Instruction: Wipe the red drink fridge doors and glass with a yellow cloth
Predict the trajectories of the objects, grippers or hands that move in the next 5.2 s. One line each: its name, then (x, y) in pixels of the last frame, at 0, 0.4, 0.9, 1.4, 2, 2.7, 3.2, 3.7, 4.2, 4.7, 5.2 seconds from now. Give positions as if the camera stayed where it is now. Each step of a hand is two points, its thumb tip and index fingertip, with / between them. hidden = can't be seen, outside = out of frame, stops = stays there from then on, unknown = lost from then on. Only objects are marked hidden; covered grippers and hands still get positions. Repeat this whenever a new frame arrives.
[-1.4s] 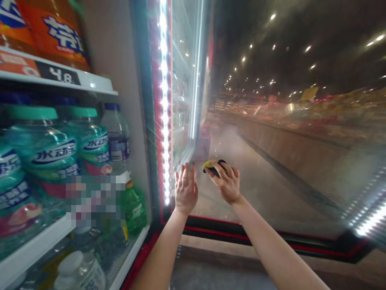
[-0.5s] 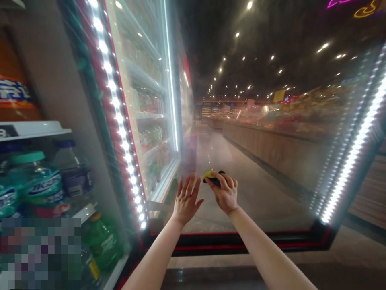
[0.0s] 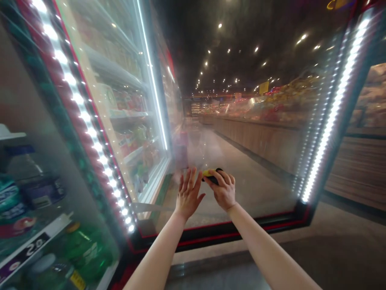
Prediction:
yellow and black cloth: (212, 175) (226, 179) (251, 177) (263, 177) (278, 169) (302, 160) (314, 145) (304, 147) (286, 150) (272, 149) (254, 152)
left hand: (203, 192)/(201, 172) (212, 192)/(212, 173) (228, 191)/(229, 174) (244, 186)/(251, 171) (257, 182)/(270, 169) (269, 182)/(281, 167) (274, 177)/(287, 164) (271, 173)/(283, 159) (263, 173)/(275, 158) (251, 173)/(259, 156) (235, 176)/(239, 158)
right hand: (213, 182)/(205, 177) (228, 186)/(221, 177) (247, 184)/(251, 173) (264, 183)/(258, 174) (281, 176)/(276, 167) (301, 169)/(299, 158) (310, 157)/(313, 144) (301, 159)/(301, 146) (287, 160)/(285, 147) (269, 157)/(270, 147) (254, 161)/(250, 151)

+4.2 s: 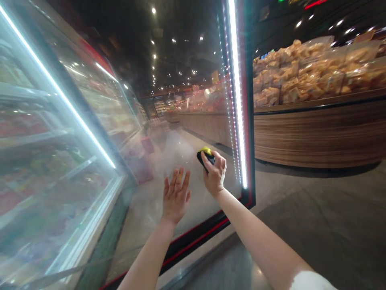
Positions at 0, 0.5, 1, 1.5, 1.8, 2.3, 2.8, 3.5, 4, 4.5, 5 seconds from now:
yellow and black cloth: (206, 156) (186, 162) (165, 173) (134, 186) (143, 193) (104, 222) (54, 252) outside outside outside outside
left hand: (187, 190)/(188, 173) (171, 196)/(166, 180) (148, 209)/(135, 193) (120, 227)/(101, 212) (102, 238)/(76, 225) (64, 261)/(28, 250) (20, 287)/outside outside outside outside outside
right hand: (209, 167)/(203, 154) (185, 172)/(183, 160) (167, 183)/(157, 174) (137, 198)/(124, 189) (144, 202)/(131, 198) (106, 229)/(89, 228) (56, 261)/(32, 260) (3, 280)/outside outside outside outside

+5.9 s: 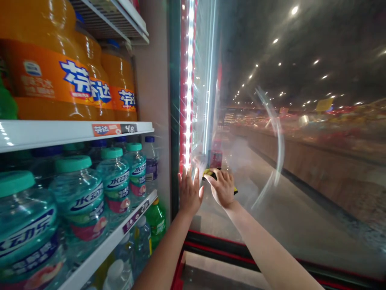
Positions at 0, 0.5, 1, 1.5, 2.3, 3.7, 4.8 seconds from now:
yellow and black cloth: (214, 175) (240, 172) (266, 178) (307, 176) (371, 163) outside outside
left hand: (202, 185)/(199, 168) (221, 185)/(221, 167) (243, 186)/(246, 167) (267, 187)/(273, 168) (316, 191)/(338, 172) (381, 192)/outside (361, 179)/outside
right hand: (213, 176)/(207, 171) (241, 176)/(235, 168) (267, 180)/(261, 174) (305, 180)/(302, 171) (369, 171)/(364, 162) outside outside

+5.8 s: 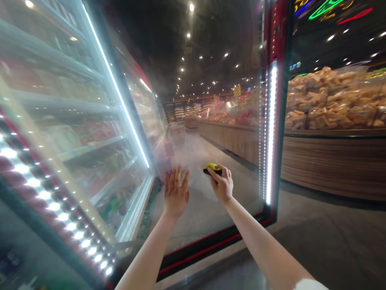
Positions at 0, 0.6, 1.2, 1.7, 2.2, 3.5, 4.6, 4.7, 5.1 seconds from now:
yellow and black cloth: (213, 169) (197, 175) (168, 180) (135, 194) (107, 207) (64, 210) (121, 194) (119, 185) (145, 187)
left hand: (186, 188)/(189, 171) (161, 200)/(162, 182) (132, 212)/(121, 196) (107, 225)/(93, 209) (81, 240)/(68, 221) (57, 252)/(31, 238) (96, 209)/(72, 197) (98, 206)/(74, 194) (118, 200)/(102, 186)
right hand: (215, 174)/(208, 166) (195, 180)/(191, 171) (165, 188)/(160, 177) (136, 204)/(125, 195) (107, 216)/(93, 209) (61, 220)/(43, 215) (121, 201)/(97, 201) (119, 192)/(95, 193) (141, 196)/(126, 195)

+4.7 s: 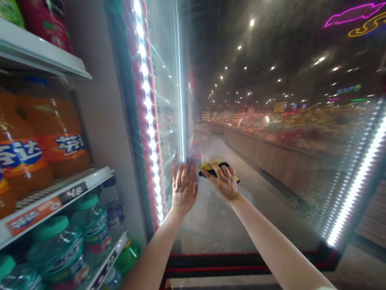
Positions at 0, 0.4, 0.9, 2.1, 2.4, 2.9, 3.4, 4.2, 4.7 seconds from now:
yellow and black cloth: (217, 170) (232, 179) (264, 179) (307, 165) (334, 169) (344, 164) (358, 161) (351, 144) (333, 144)
left hand: (195, 182)/(194, 167) (210, 183)/(212, 168) (235, 183)/(243, 169) (283, 181)/(295, 166) (293, 182)/(305, 167) (307, 180)/(321, 165) (312, 177)/(328, 163) (314, 172)/(331, 156) (306, 168)/(323, 152)
right hand: (212, 176)/(201, 171) (226, 186)/(217, 181) (261, 186)/(252, 175) (302, 173)/(298, 161) (329, 174)/(331, 163) (342, 170)/(340, 158) (353, 166)/(355, 154) (348, 152)/(345, 142) (328, 150)/(325, 141)

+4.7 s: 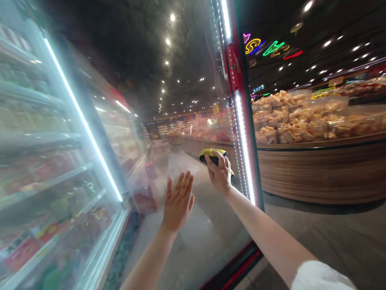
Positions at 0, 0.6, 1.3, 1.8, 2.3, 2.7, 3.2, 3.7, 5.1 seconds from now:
yellow and black cloth: (212, 157) (190, 175) (176, 186) (141, 206) (82, 223) (48, 222) outside outside outside
left hand: (193, 194)/(193, 177) (171, 207)/(165, 187) (135, 229)/(124, 207) (96, 250)/(75, 231) (38, 282)/outside unknown
right hand: (211, 164)/(205, 156) (188, 181)/(179, 174) (174, 194)/(160, 187) (142, 214)/(123, 209) (80, 233)/(60, 223) (44, 233)/(24, 220) outside outside outside

